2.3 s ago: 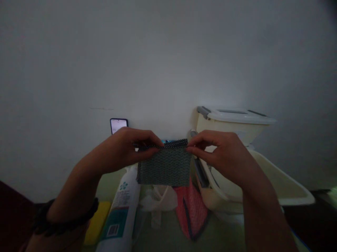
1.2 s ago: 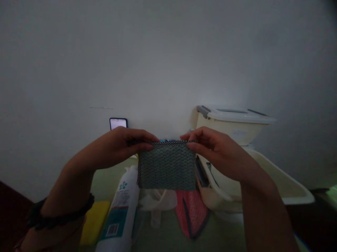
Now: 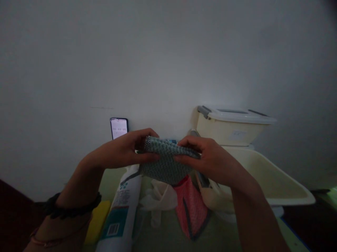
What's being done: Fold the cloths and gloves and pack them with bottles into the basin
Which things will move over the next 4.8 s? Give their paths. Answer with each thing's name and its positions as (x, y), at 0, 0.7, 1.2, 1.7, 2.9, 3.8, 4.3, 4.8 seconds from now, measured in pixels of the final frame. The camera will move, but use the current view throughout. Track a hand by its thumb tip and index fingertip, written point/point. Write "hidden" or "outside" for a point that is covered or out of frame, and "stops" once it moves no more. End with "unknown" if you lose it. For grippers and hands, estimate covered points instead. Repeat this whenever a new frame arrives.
green knitted cloth: (165, 161) (162, 165) (166, 156) (174, 147) (171, 135) (174, 134) (167, 146) (168, 151)
left hand: (159, 157)/(160, 148) (154, 150)/(159, 150) (155, 137)/(154, 140) (165, 148)/(162, 121) (155, 150)/(161, 125) (159, 134)/(156, 121) (152, 138)/(154, 135) (148, 141)/(145, 143)
right hand: (176, 158)/(175, 155) (180, 152)/(187, 157) (185, 141)/(192, 131) (177, 141)/(177, 138) (177, 148)/(180, 118) (183, 142)/(181, 127) (187, 144)/(175, 135) (195, 144)/(184, 153)

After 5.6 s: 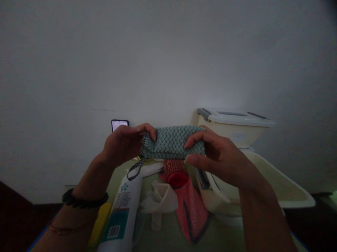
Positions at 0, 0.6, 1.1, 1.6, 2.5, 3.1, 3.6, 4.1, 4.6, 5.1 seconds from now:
green knitted cloth: (173, 142) (174, 134) (177, 130) (176, 131) (179, 138) (204, 147) (191, 159) (190, 161) (172, 169) (174, 162)
left hand: (147, 133)/(153, 138) (154, 141)/(153, 143) (160, 144)/(157, 138) (155, 140)/(154, 142) (162, 154)/(168, 135) (171, 142)/(176, 140) (167, 145)/(175, 149) (178, 151)/(175, 136) (168, 156)/(171, 150) (170, 142)/(164, 137)
right hand: (185, 159)/(185, 150) (193, 144)/(185, 142) (195, 140)/(187, 132) (198, 137)/(194, 140) (191, 139)/(190, 129) (218, 164)/(211, 157) (188, 155)/(182, 142) (188, 161)/(188, 154) (179, 176)/(175, 167) (180, 179)/(180, 178)

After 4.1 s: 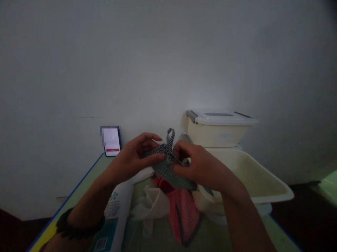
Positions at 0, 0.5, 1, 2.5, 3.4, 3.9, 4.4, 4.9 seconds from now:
green knitted cloth: (170, 168) (158, 176) (160, 168) (228, 178) (224, 184) (222, 187) (219, 183) (217, 183)
left hand: (162, 158)/(160, 142) (154, 162)/(157, 156) (155, 149)/(149, 143) (203, 166)/(200, 171) (204, 167)/(201, 178) (204, 167)/(200, 177) (195, 162)/(194, 164) (151, 164)/(155, 154)
right hand: (173, 166)/(174, 160) (166, 181)/(164, 172) (166, 185)/(168, 183) (226, 174)/(222, 173) unknown

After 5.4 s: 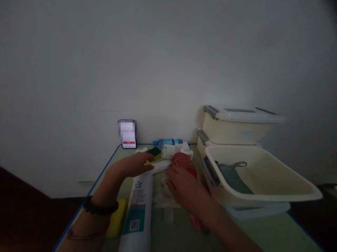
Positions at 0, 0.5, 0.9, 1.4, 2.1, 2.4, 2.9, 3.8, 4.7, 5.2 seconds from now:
white latex glove: (165, 198) (167, 183) (165, 171) (170, 174) (177, 177) (169, 185) (162, 192) (165, 195) (171, 209) (171, 209)
white latex glove: (183, 148) (183, 148) (183, 148) (183, 148) (183, 148) (183, 148) (183, 147) (151, 156) (169, 185) (165, 186)
yellow sponge: (117, 218) (117, 218) (117, 218) (117, 218) (117, 218) (117, 218) (117, 218) (117, 218) (117, 218) (115, 190)
left hand: (154, 167)/(154, 163) (158, 174)/(159, 174) (166, 178)/(165, 183) (162, 160)/(163, 156) (168, 172)/(165, 171) (163, 166)/(172, 167) (185, 146)/(185, 142) (150, 143)/(150, 147) (140, 172)/(145, 170) (125, 182)/(113, 188)
right hand: (167, 180)/(164, 180) (176, 185)/(171, 184) (179, 179)/(174, 174) (186, 179)/(184, 173) (184, 175)/(183, 162) (176, 183)/(174, 174) (169, 202)/(167, 193) (160, 197)/(168, 184) (183, 171)/(179, 174) (175, 178)/(174, 182)

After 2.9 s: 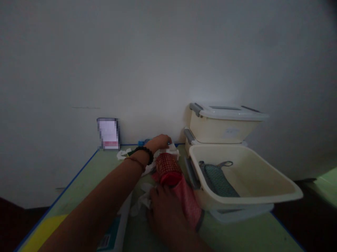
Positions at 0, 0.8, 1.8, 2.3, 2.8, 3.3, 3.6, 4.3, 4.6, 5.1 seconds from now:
white latex glove: (144, 198) (145, 205) (147, 221) stops
white latex glove: (171, 148) (130, 158) (146, 191) (142, 193) (142, 185) (142, 177) (137, 153) (146, 149) (131, 187) (145, 184)
yellow sponge: (75, 240) (75, 240) (75, 240) (82, 199) (105, 175) (82, 192) stops
left hand: (173, 146)/(173, 142) (128, 144)/(128, 149) (114, 177)/(122, 174) (99, 189)/(84, 197) (120, 168)/(115, 167) (125, 172)/(134, 163) (127, 155)/(126, 166) (143, 154)/(139, 157) (136, 155)/(132, 160) (142, 169)/(145, 163)
right hand: (149, 209)/(149, 199) (134, 206)/(147, 190) (161, 174)/(158, 178) (153, 183)/(152, 187) unknown

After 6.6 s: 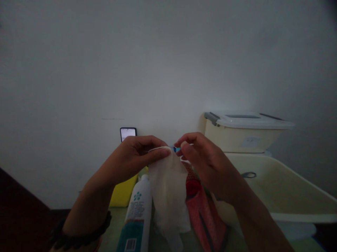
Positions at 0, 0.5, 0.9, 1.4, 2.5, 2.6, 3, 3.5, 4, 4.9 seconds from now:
white latex glove: (168, 183) (166, 185) (170, 184) (183, 190) (170, 196) (170, 198) (184, 196) (186, 196) (189, 203) (175, 176)
left hand: (168, 152)/(169, 156) (167, 155)/(167, 157) (161, 152)/(162, 152) (163, 154)/(164, 165) (165, 174)/(159, 172) (164, 174)/(155, 174) (163, 173)/(158, 178) (165, 165)/(168, 163) (166, 182)/(165, 175) (166, 145)/(159, 135)
right hand: (182, 147)/(179, 147) (178, 160)/(180, 156) (192, 158)/(188, 157) (214, 179)/(221, 174) (192, 170)/(195, 171) (183, 178)/(185, 178) (197, 176)/(200, 182) (201, 158)/(199, 166) (203, 160)/(205, 175) (187, 143)/(192, 134)

